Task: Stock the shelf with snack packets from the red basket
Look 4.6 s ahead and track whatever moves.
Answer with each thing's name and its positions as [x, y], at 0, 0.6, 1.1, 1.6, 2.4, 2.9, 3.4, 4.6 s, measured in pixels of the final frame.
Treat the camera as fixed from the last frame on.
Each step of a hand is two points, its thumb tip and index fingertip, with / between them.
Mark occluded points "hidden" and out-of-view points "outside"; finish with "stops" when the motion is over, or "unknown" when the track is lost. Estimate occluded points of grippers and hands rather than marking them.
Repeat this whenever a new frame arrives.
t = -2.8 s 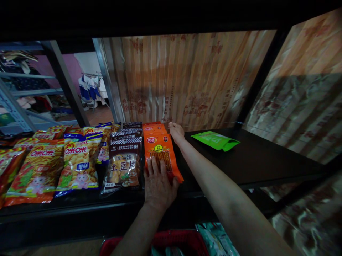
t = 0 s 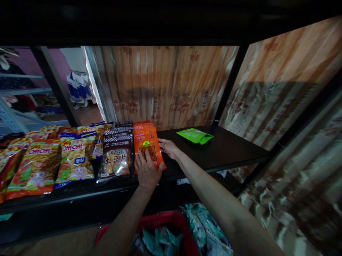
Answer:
left hand: [159, 163]/[146, 151] [157, 159]/[145, 149] [156, 160]/[147, 151] [151, 166]/[148, 158] [154, 172]/[150, 162] [154, 158]/[145, 149] [155, 157]/[144, 149] [158, 161]/[149, 150]
right hand: [157, 145]/[155, 140] [157, 148]/[154, 143] [158, 151]/[154, 147] [159, 145]/[156, 141] [158, 146]/[156, 142] [157, 141]/[157, 137] [155, 142]/[156, 137] [153, 143]/[154, 138]

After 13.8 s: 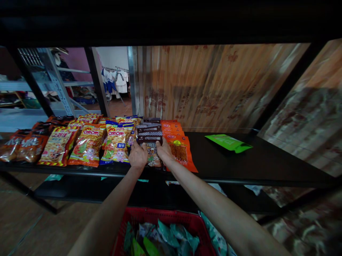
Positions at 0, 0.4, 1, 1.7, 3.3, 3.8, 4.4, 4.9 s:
left hand: [143, 144]/[136, 143] [143, 144]/[136, 141] [147, 133]/[139, 130] [143, 135]/[138, 135] [146, 131]/[141, 128] [145, 131]/[142, 129] [158, 168]/[154, 152] [156, 165]/[152, 151]
right hand: [157, 141]/[159, 135] [157, 141]/[161, 134] [159, 140]/[162, 132] [159, 138]/[160, 133] [159, 134]/[163, 128] [159, 134]/[162, 127] [165, 145]/[162, 137] [166, 161]/[164, 151]

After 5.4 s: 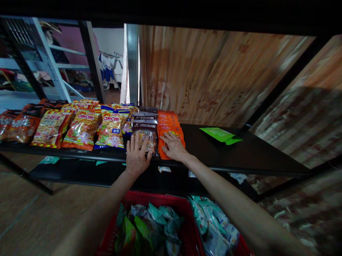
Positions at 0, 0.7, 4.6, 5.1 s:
green snack pouch: [129, 233] [129, 233] [207, 233] [202, 227]
green snack pouch: [143, 230] [143, 230] [220, 233] [228, 255]
right hand: [163, 148]/[160, 138] [160, 147]/[159, 138] outside [214, 226]/[210, 223]

